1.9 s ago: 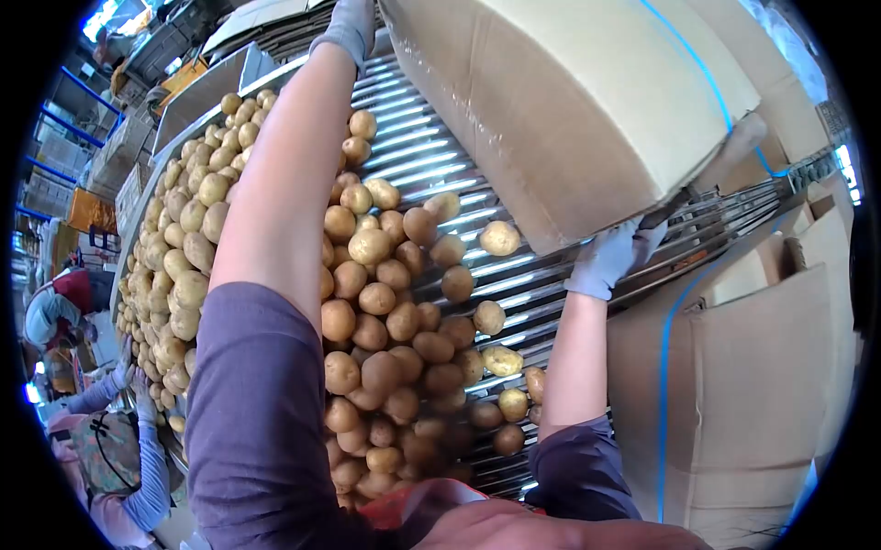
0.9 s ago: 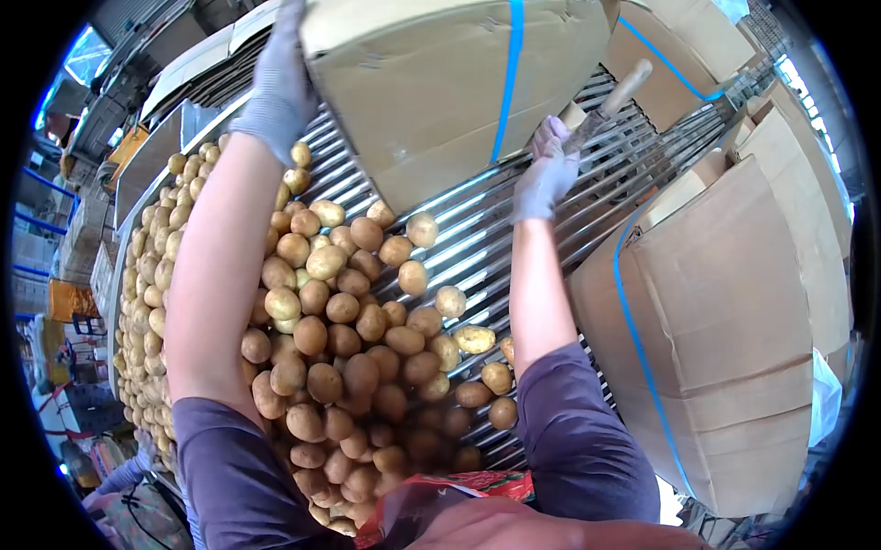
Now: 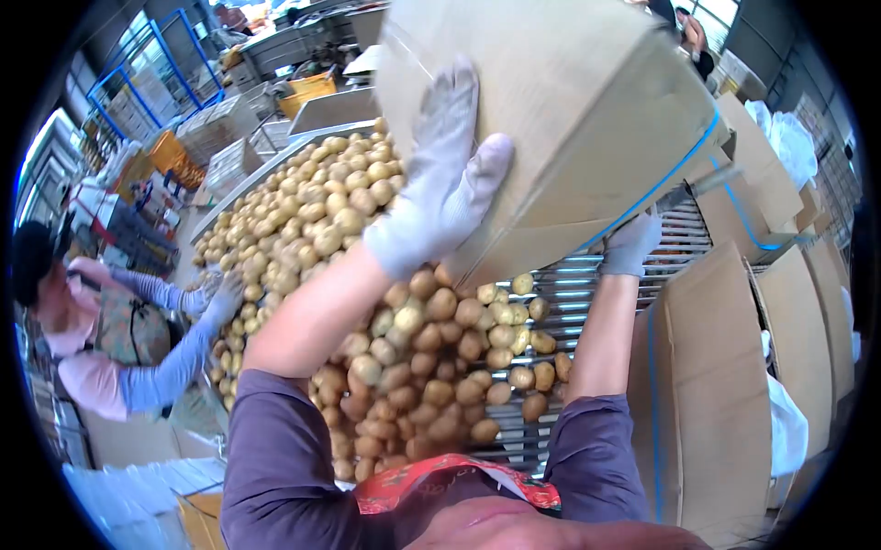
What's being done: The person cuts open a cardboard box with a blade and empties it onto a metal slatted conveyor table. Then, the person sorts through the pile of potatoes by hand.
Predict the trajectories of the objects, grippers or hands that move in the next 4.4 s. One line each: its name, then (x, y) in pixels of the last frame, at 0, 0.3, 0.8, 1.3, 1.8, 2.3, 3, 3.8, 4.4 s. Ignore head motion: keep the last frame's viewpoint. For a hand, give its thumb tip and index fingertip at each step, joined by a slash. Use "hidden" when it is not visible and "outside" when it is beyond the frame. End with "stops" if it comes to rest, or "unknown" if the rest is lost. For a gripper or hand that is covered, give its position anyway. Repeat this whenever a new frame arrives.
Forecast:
cardboard box with blue tape stripe: (544, 131) (370, 255) (235, 402) (194, 476) (194, 476) (193, 427) (214, 420) (201, 416) (205, 411)
curved knife with wooden handle: (691, 188) (734, 202) hidden (57, 362) (57, 414) (89, 439) (120, 445) outside (388, 349)
right hand: (639, 195)/(632, 183) (528, 254)/(512, 256) unknown

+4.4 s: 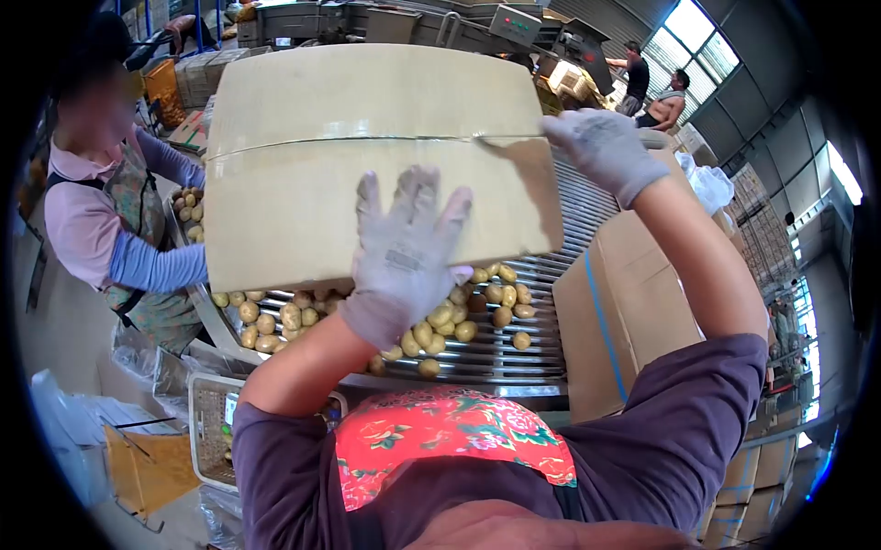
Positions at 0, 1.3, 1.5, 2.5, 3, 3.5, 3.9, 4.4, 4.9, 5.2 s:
cardboard box with blue tape stripe: (383, 165) (387, 175) (394, 171) (358, 170) (359, 196) (339, 203) (344, 221) (340, 230) (353, 257) (370, 291)
curved knife with wooden handle: (537, 136) (537, 183) (564, 217) (403, 113) (570, 57) (365, 118) (373, 99) (355, 103) (367, 113) (384, 142)
left hand: (457, 265)/(455, 180) (449, 301)/(465, 229) (441, 305)/(463, 237) (431, 291)/(435, 210) (433, 333)/(431, 262) (402, 223)/(370, 210) (399, 239)/(366, 234) (412, 246)/(377, 244) (470, 342)/(454, 342) (475, 355)/(462, 343)
right hand: (577, 136)/(565, 128) (565, 193)/(555, 184) (585, 234)/(577, 222) (425, 143)/(407, 95) (494, 54)/(456, 36) (392, 192)/(370, 109) (394, 95)/(371, 77) (370, 104)/(363, 93) (384, 98)/(381, 93) (401, 133)/(388, 121)

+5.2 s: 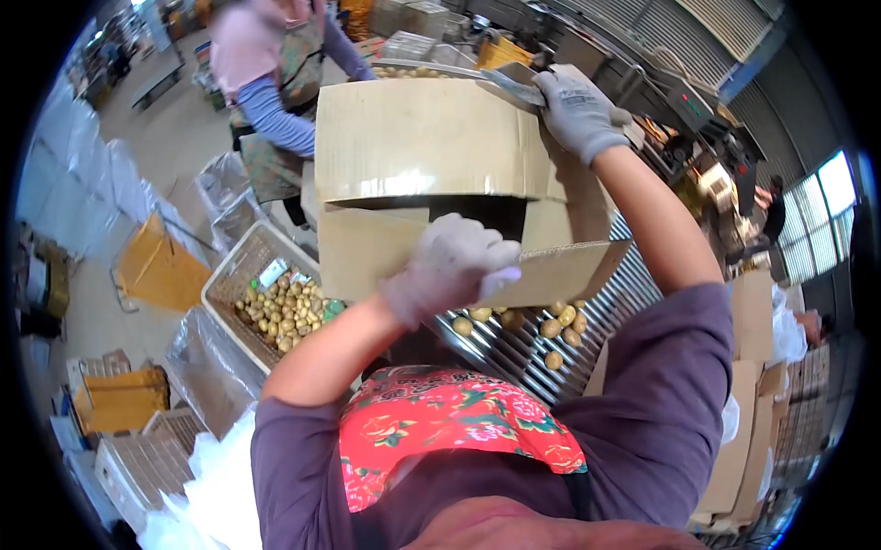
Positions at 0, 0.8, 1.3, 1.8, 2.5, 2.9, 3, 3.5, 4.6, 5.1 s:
cardboard box with blue tape stripe: (461, 192) (438, 212) (421, 231) (427, 252) (524, 127) (594, 115) (568, 135) (498, 188) (526, 195) (520, 200)
curved knife with wooden handle: (530, 95) (375, 111) (362, 102) (353, 132) (567, 159) (734, 261) (652, 291) (660, 187) (514, 161) (552, 193)
left hand: (515, 278)/(510, 260) (438, 297)/(411, 296) (413, 370)/(397, 352) (377, 265)/(380, 256) (371, 67)/(381, 69) (385, 52)/(400, 39) (390, 101)/(400, 91) (381, 198)/(377, 184) (457, 207)/(449, 162) (487, 245)/(489, 207)
right hand: (545, 93)/(540, 82) (366, 114)/(336, 86) (366, 96)/(345, 74) (371, 124)/(352, 117) (601, 185)/(591, 162) (728, 220)/(741, 214) (656, 265)/(680, 256) (632, 178)/(607, 185) (516, 166)/(514, 162) (553, 187)/(560, 171)

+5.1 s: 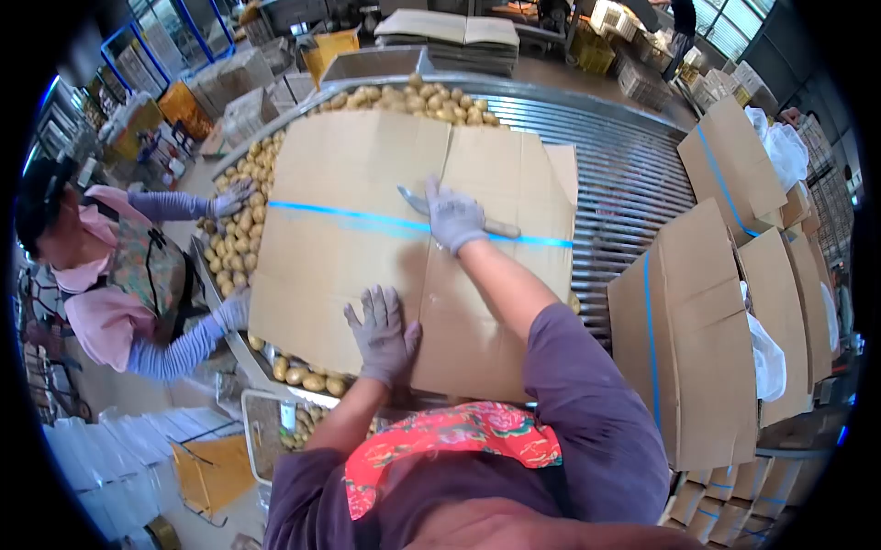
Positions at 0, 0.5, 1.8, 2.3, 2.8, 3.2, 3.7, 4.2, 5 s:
cardboard box with blue tape stripe: (413, 254) (419, 254) (429, 240) (438, 243) (404, 247) (421, 249) (417, 259) (487, 106) (606, 143)
curved knife with wooden handle: (443, 213) (579, 189) hidden (626, 175) (576, 174) hidden hidden hidden (522, 316)
left hand: (415, 326)/(387, 289) (415, 327)/(386, 291) (411, 338)/(383, 303) (416, 339)/(395, 301) (413, 335)/(394, 296) (330, 357)/(315, 346) (322, 341)/(331, 327) (324, 179)/(339, 141) (445, 327)/(457, 314)
right hand: (438, 207)/(435, 179) (559, 151)/(561, 163) (557, 92)/(580, 95) (596, 137)/(613, 148) (573, 177)/(579, 160) (605, 255)/(617, 250) (559, 333)/(545, 326) (612, 218)/(598, 199) (551, 247)/(528, 241)

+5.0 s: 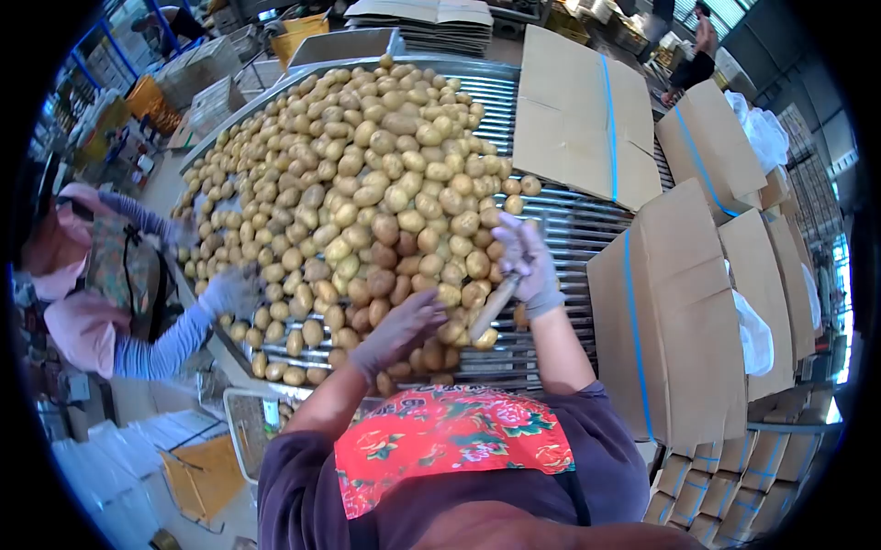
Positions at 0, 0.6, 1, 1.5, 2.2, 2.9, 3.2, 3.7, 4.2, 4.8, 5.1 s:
curved knife with wooden handle: (501, 296) (478, 287) (581, 163) (576, 156) stops
pile of potatoes: (365, 206) (365, 206) (365, 206) (358, 220) (343, 218) (344, 217) (340, 227) (338, 234) (348, 222) (338, 242) (329, 254)
left hand: (425, 310)/(436, 296) (439, 381)/(442, 356) (419, 382)/(419, 363) (399, 408)/(398, 391) (326, 362)/(307, 341) (262, 279)/(237, 266) (266, 322)/(244, 299) (295, 327)/(266, 307) (275, 261)/(267, 243) (230, 332)/(230, 320) (279, 359)/(264, 342)
right hand: (530, 225)/(506, 219) (468, 304)/(461, 302) (561, 175)/(578, 171) (427, 259)/(437, 229) (380, 266)/(404, 230) (270, 261)/(276, 223) (278, 332)/(269, 309) (337, 340)/(324, 316) (323, 321)/(315, 287) (278, 266)/(283, 246) (356, 353)/(345, 320)

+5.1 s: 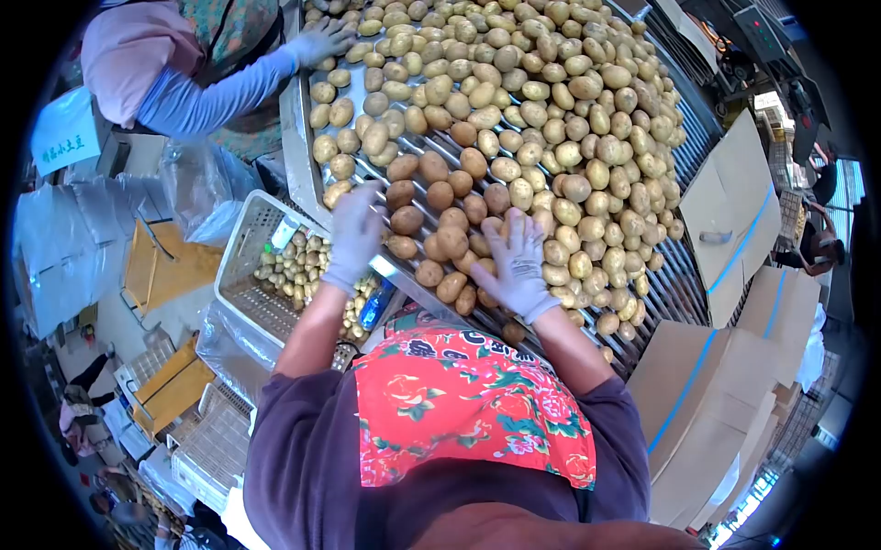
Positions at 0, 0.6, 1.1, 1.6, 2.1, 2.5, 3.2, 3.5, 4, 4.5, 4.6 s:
pile of potatoes: (509, 144) (528, 126) (529, 127) (519, 123) (535, 109) (513, 127) (472, 149) (519, 141) (528, 141) (536, 147) (540, 148)
single yellow potato: hidden hidden hidden hidden hidden (386, 190) (228, 357) hidden hidden hidden hidden
left hand: (381, 212)/(376, 182) (398, 123)/(400, 92) (354, 127)/(349, 104) (439, 210)/(440, 170) (400, 103)/(399, 77) (339, 169)/(387, 162) (229, 350)/(233, 351) (281, 275)/(269, 261) (415, 171)/(405, 133) (366, 125)/(365, 103) (344, 166)/(337, 142)
right hand: (479, 264)/(492, 223) (445, 215)/(458, 169) (483, 178)/(492, 152) (472, 123)/(480, 108) (466, 139)/(469, 132) (425, 166)/(398, 153) (428, 245)/(417, 240) (485, 240)/(494, 213) (500, 243)/(523, 197) (483, 158)/(500, 121) (603, 204)/(621, 181)

